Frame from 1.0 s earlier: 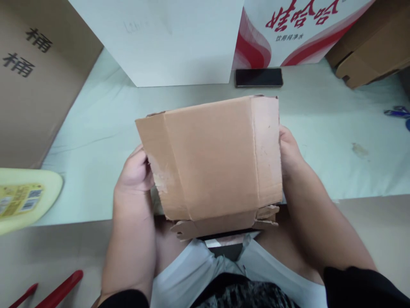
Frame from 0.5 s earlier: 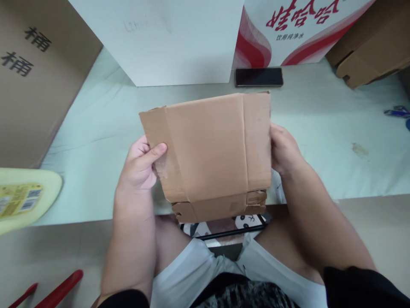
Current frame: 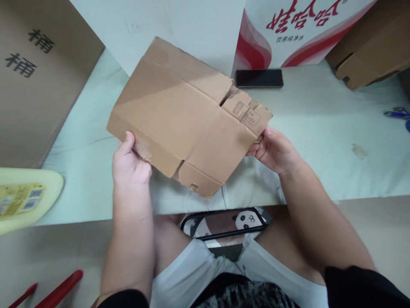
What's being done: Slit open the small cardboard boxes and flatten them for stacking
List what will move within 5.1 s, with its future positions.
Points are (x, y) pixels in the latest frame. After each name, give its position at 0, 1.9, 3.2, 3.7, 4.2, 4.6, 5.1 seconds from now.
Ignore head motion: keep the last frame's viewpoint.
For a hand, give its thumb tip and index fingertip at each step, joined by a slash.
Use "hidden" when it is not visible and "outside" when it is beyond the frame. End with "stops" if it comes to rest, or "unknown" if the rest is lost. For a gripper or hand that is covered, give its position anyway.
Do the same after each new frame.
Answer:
flattened brown cardboard box: (186, 115) hidden hidden (368, 47) (402, 32) stops
left hand: (132, 127)/(132, 130) (153, 136)/(152, 125) (156, 139)/(157, 128) (157, 139)/(158, 130) (154, 138)/(156, 129) (154, 136)/(156, 127) (155, 135)/(157, 126)

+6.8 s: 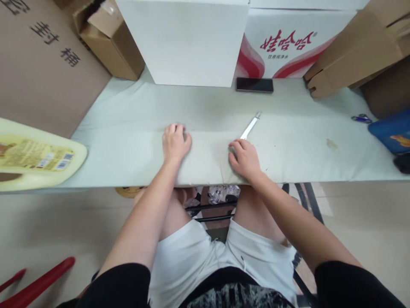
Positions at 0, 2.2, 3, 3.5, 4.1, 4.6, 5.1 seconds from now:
small cardboard box with clear tape patch: (114, 44) (107, 61) (196, 126) (202, 120) (203, 121) (206, 125) (206, 126)
left hand: (186, 134)/(186, 130) (86, 54)/(79, 64) (143, 116)/(140, 127) (162, 129)/(172, 100) (158, 116)/(174, 99) (183, 111)/(175, 105) (193, 115)/(194, 109)
right hand: (231, 151)/(228, 146) (230, 154)/(227, 151) (233, 152)/(231, 152) (233, 152)/(231, 147) (236, 144)/(230, 130) (238, 120)/(248, 88) (230, 120)/(222, 112)

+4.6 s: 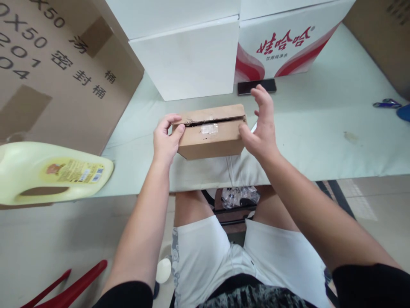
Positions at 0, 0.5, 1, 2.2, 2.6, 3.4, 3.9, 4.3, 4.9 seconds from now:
small cardboard box with clear tape patch: (210, 132) (211, 132) (212, 132) (217, 138) stops
white utility knife: (254, 127) (254, 127) (254, 127) (254, 127) (254, 127) (256, 125) (273, 116) (232, 128) (239, 134)
left hand: (186, 123)/(180, 117) (196, 125)/(197, 119) (217, 141)/(210, 112) (193, 143)/(188, 137) (189, 109)/(190, 104) (203, 104)/(207, 110) (202, 102)/(209, 110) (202, 105)/(208, 109) (199, 106)/(207, 109)
right hand: (238, 124)/(244, 94) (231, 125)/(223, 118) (230, 124)/(221, 118) (239, 168)/(234, 157) (236, 171)/(233, 160) (247, 139)/(248, 133) (274, 123)/(269, 121) (218, 131)/(224, 133) (232, 122)/(231, 127)

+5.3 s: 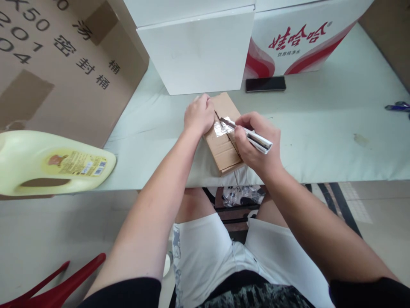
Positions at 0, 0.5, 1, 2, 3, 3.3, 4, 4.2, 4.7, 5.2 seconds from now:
small cardboard box with clear tape patch: (224, 133) (223, 134) (223, 134) (224, 134) (223, 134) (225, 133) (229, 135) (228, 135) (225, 133) (236, 134)
white utility knife: (247, 135) (241, 138) (239, 138) (242, 141) (249, 149) (251, 161) (292, 154) (284, 155) (286, 146) (286, 146)
left hand: (209, 100)/(215, 104) (209, 100)/(216, 104) (208, 99)/(214, 104) (208, 101)/(214, 105) (208, 99)/(214, 104) (208, 99)/(216, 104) (208, 99)/(217, 105) (211, 100)/(216, 106) (210, 99)/(216, 104) (212, 120)/(218, 118)
right hand: (238, 128)/(236, 132) (231, 133)/(232, 135) (230, 134)/(231, 134) (233, 136)/(234, 138) (240, 141)/(242, 147) (240, 149)/(240, 157) (285, 161)/(283, 152) (284, 165)/(276, 149) (234, 156)/(229, 149) (271, 134)/(262, 125)

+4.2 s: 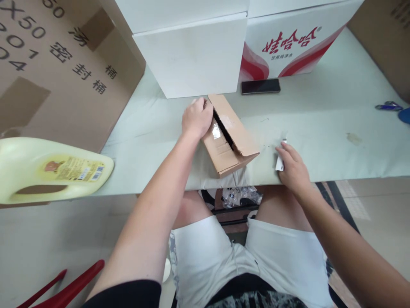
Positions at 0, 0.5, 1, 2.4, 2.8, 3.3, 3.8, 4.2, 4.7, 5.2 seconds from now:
small cardboard box with clear tape patch: (225, 137) (223, 135) (233, 136) (228, 148) (229, 147) (229, 147) (229, 147) (225, 162) (225, 190) (231, 189)
white utility knife: (281, 156) (281, 139) stops
left hand: (207, 104)/(213, 109) (207, 102)/(213, 107) (209, 123)/(215, 121) (216, 161)/(222, 154) (221, 162)/(228, 158) (218, 161)/(220, 149) (219, 161)/(214, 133) (192, 188)/(208, 188) (174, 196)/(161, 170) (187, 193)/(149, 153)
right hand: (281, 165)/(273, 149) (232, 158)/(227, 151) (267, 136)/(258, 127) (263, 141)/(255, 134) (263, 140)/(255, 135) (263, 139)/(255, 134) (260, 144)/(254, 134) (261, 150)/(242, 148) (258, 178)/(270, 177) (283, 183)/(288, 179)

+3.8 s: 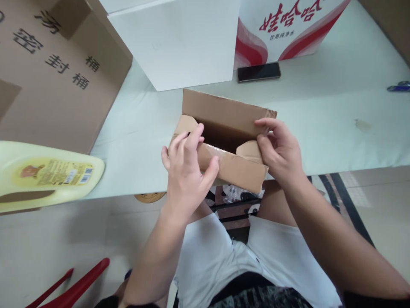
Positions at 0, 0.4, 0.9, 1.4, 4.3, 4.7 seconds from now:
small cardboard box with clear tape patch: (224, 141) (219, 158) (218, 192) (224, 191) hidden hidden
left hand: (213, 157)/(205, 126) (182, 190)/(200, 189) (161, 200)/(141, 173) (177, 196)/(126, 153) unknown
right hand: (260, 137)/(252, 125) (260, 143)/(239, 142) (257, 177)/(270, 174) (287, 183)/(292, 177) unknown

